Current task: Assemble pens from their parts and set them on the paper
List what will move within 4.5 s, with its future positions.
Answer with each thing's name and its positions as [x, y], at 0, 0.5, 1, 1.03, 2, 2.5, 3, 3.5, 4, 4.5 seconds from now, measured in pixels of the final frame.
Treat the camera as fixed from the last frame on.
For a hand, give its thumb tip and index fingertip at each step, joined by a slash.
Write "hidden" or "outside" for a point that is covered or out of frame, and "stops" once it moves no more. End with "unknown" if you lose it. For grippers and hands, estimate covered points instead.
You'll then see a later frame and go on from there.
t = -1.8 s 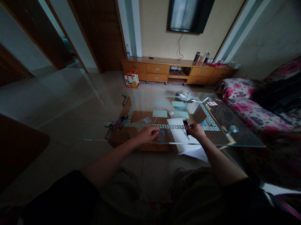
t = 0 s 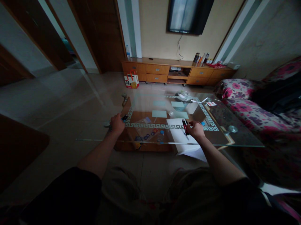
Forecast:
pen with blue end: [122, 119] [131, 115] [158, 127] [159, 127] [160, 132] stops
left hand: [122, 121]/[122, 115] [131, 118]/[135, 115] [153, 129]/[160, 126] [154, 130]/[160, 127] [159, 134]/[160, 132] stops
right hand: [188, 125]/[189, 124] [182, 123]/[182, 122] [168, 126]/[166, 131] [168, 126]/[166, 132] [165, 130]/[165, 137] [165, 130]/[165, 137] [165, 130]/[164, 137] [165, 132]/[166, 136] [165, 131]/[165, 131] [166, 131]/[166, 134]

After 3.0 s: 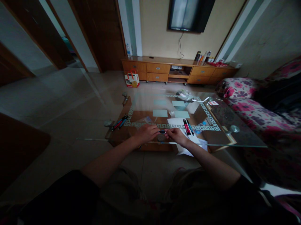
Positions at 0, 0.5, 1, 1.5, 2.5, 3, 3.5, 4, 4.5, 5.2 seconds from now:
small silver pen tip: hidden hidden hidden [166, 131] [168, 130] [177, 126] [178, 127] [178, 129] hidden hidden
right hand: [165, 130]/[165, 136] [165, 132]/[166, 136] [165, 131]/[166, 131] [166, 130]/[167, 134] [167, 130]/[167, 133] [178, 126]/[178, 127] [181, 129]/[178, 128] [181, 130]/[177, 127] [180, 129]/[177, 126] [166, 133]/[164, 135]

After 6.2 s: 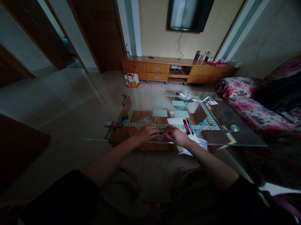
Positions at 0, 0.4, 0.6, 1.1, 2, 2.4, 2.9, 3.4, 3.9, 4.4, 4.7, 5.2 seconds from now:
small black pen collar: hidden hidden hidden hidden hidden [168, 130] [174, 123] [181, 126] [179, 129] [179, 129] [180, 129] hidden
right hand: [165, 135]/[165, 136] [165, 135]/[165, 135] [165, 135]/[165, 136] [166, 135]/[165, 135] [166, 134]/[165, 134] [167, 132]/[166, 131] [175, 124]/[175, 123] [183, 127]/[182, 124] [182, 130]/[180, 128] [182, 130]/[180, 127] [182, 131]/[180, 126] [172, 128]/[170, 124]

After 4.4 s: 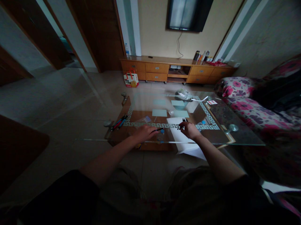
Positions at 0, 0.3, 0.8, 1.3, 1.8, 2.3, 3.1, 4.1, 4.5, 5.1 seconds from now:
right hand: [182, 129]/[179, 127] [181, 130]/[179, 125] [172, 127]/[169, 124] [165, 134]/[166, 136] [164, 135]/[166, 138] [165, 135]/[165, 137] [166, 133]/[165, 134] [167, 132]/[166, 133] [168, 134]/[166, 131] [167, 133]/[166, 130]

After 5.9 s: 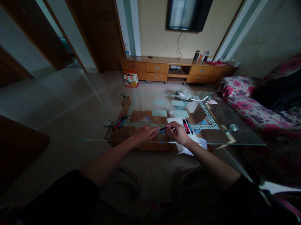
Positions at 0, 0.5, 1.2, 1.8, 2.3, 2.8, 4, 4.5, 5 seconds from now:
black pen barrel: [164, 128] [166, 126] [172, 122] [177, 126] [177, 127] hidden [178, 126] stops
right hand: [168, 128]/[166, 127] [170, 126]/[168, 124] [177, 121]/[176, 119] [179, 126]/[177, 126] [179, 127]/[176, 125] [178, 126]/[177, 122] [167, 133]/[162, 121] stops

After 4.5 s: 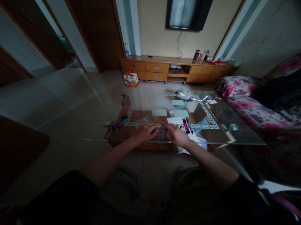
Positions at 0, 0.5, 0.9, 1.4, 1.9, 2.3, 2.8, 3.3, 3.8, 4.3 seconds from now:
right hand: [167, 133]/[161, 122] [167, 133]/[161, 123] [169, 130]/[165, 121] [172, 126]/[171, 123] [175, 124]/[173, 120] [175, 129]/[173, 125] [175, 130]/[174, 127] [175, 129]/[174, 127] [174, 127]/[172, 122] [166, 132]/[163, 128]

